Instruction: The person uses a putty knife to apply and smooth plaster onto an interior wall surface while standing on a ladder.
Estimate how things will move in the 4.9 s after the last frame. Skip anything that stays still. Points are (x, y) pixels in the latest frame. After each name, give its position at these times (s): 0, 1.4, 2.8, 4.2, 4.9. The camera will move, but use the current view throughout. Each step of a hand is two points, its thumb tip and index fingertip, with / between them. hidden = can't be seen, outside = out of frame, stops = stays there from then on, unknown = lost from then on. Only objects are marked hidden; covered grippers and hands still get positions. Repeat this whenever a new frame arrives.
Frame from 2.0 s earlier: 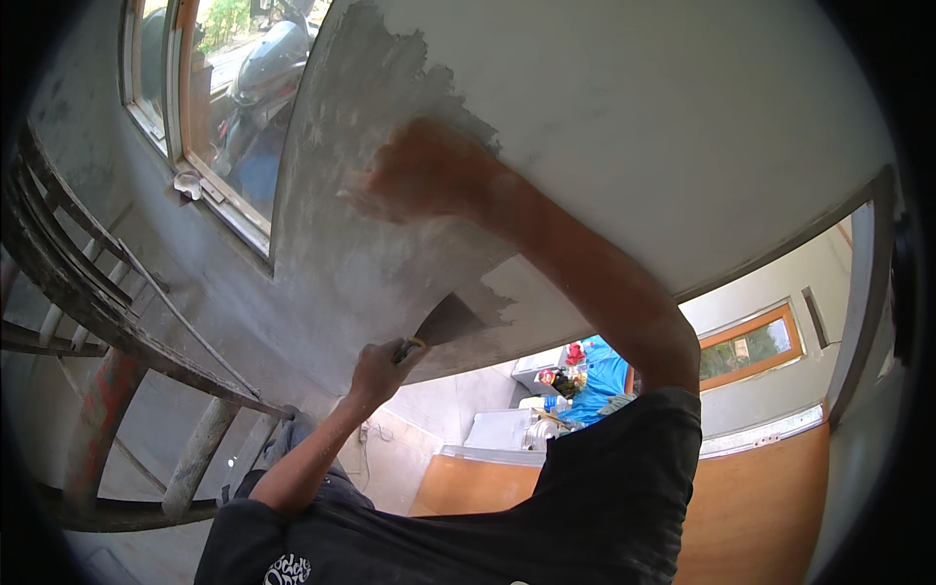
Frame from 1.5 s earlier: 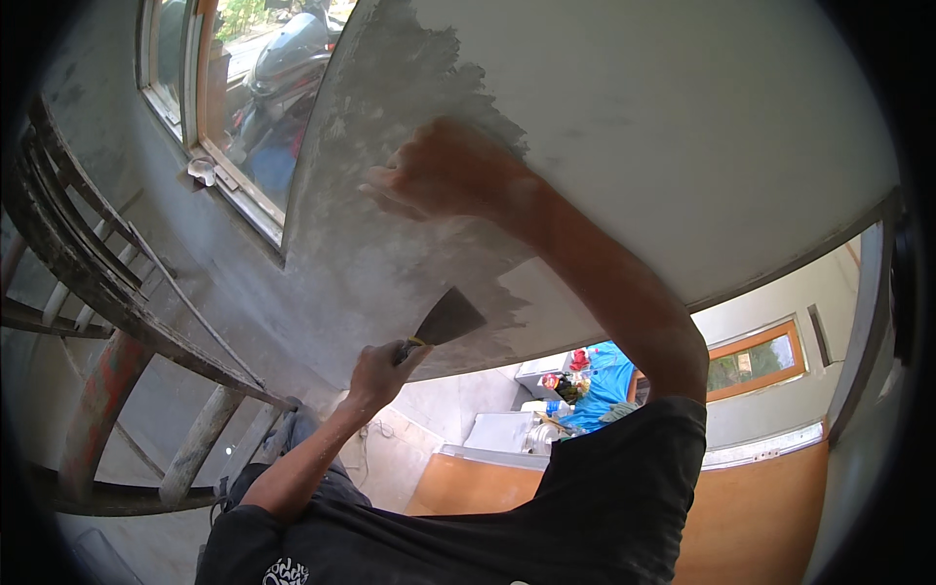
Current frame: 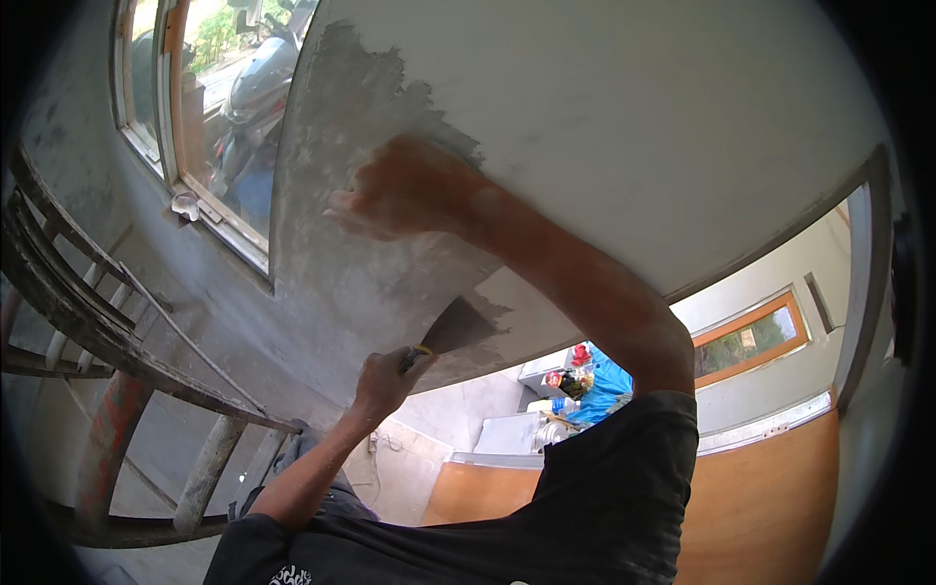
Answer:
metal putty knife: (443, 336) (420, 329) (397, 312) stops
left hand: (432, 359)/(418, 363) (413, 349)/(397, 364) (391, 332)/(380, 363) (398, 336)/(387, 363) (401, 335)/(388, 364)
right hand: (342, 218)/(378, 202) (320, 211)/(326, 194) (322, 217)/(335, 201) (333, 212)/(345, 205) (335, 211)/(348, 205)

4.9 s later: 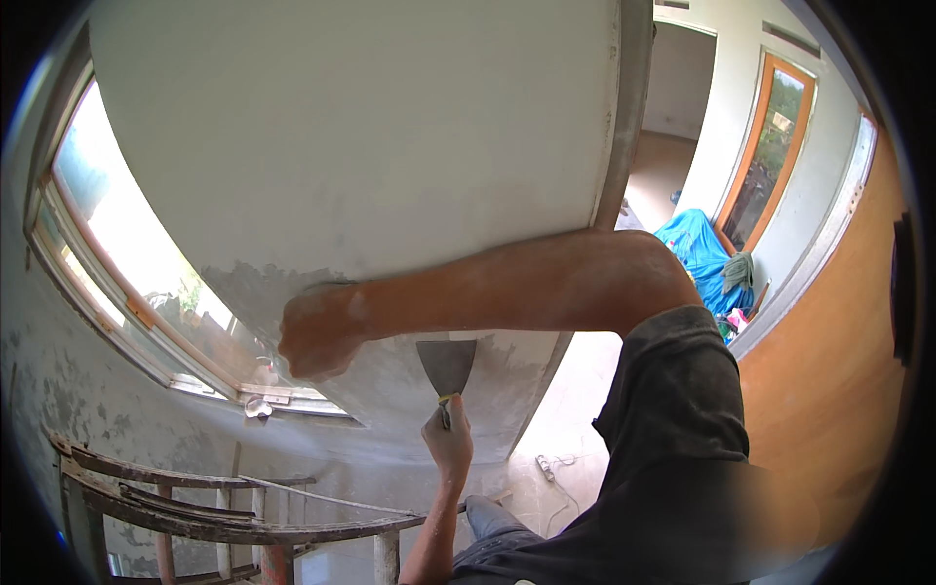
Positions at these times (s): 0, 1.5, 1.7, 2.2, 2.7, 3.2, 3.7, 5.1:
metal putty knife: (448, 380) (457, 382) (454, 390) (460, 397) (494, 396) stops
left hand: (455, 398)/(464, 425) (461, 397)/(470, 425) (462, 406)/(472, 436) (465, 420)/(470, 447) (494, 420)/(494, 423) (500, 414)/(499, 413) (501, 410)/(497, 411) (498, 418)/(490, 423)
right hand: (318, 365)/(326, 352) (321, 364)/(329, 351) (318, 366)/(326, 353) (323, 387)/(335, 366) (505, 418)/(501, 409) (507, 410)/(485, 408) (509, 407)/(482, 406) (482, 411)/(473, 416)

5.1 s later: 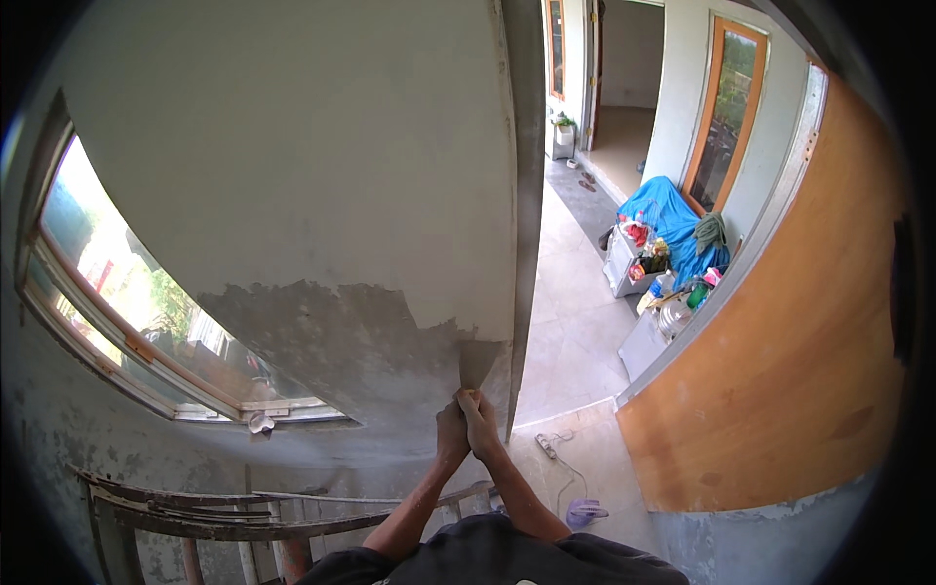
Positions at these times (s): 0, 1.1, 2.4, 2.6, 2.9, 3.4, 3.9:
metal putty knife: (472, 374) (480, 368) (477, 351) stops
left hand: (480, 397)/(474, 404) (483, 391)/(479, 394) (483, 377)/(480, 383) stops
right hand: (463, 393)/(457, 399) (467, 385)/(464, 393) (466, 373)/(463, 380) stops

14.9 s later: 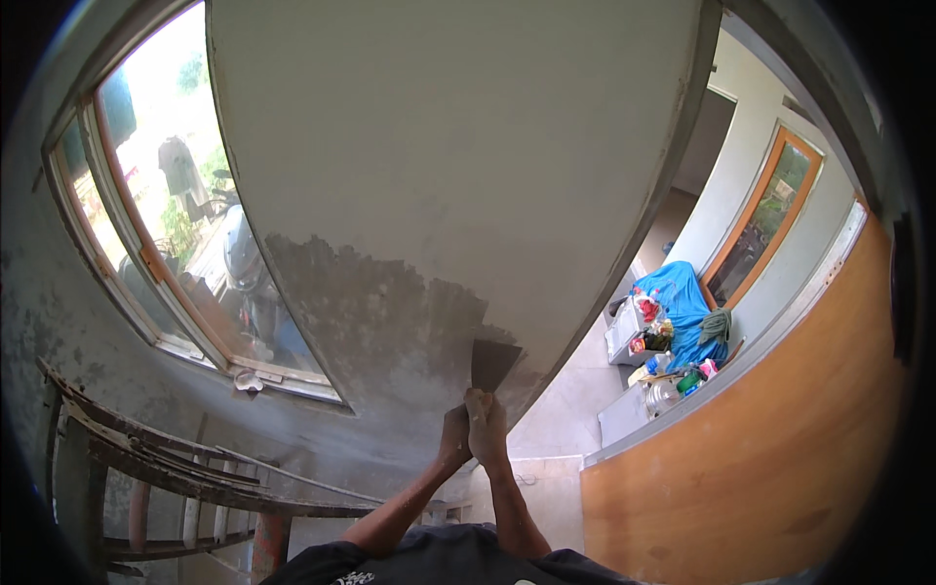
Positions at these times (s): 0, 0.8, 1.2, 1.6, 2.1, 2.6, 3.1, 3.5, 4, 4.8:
metal putty knife: (487, 374) (493, 370) (494, 364) (492, 361) (500, 348) (498, 363) (502, 346) (503, 336) (497, 348) (501, 329)
left hand: (491, 409)/(484, 407) (495, 406)/(488, 403) (499, 406)/(488, 399) (497, 401)/(487, 395) (501, 395)/(493, 390) (501, 403)/(492, 399) (500, 395)/(491, 387) (502, 389)/(495, 379) (498, 396)/(490, 386) (499, 387)/(490, 375)
right hand: (475, 386)/(471, 400) (477, 385)/(474, 400) (478, 378)/(473, 394) (478, 376)/(473, 391) (481, 367)/(475, 381) (481, 379)/(475, 390) (482, 370)/(476, 385) (484, 359)/(478, 368) (479, 368)/(475, 382) (481, 356)/(475, 365)

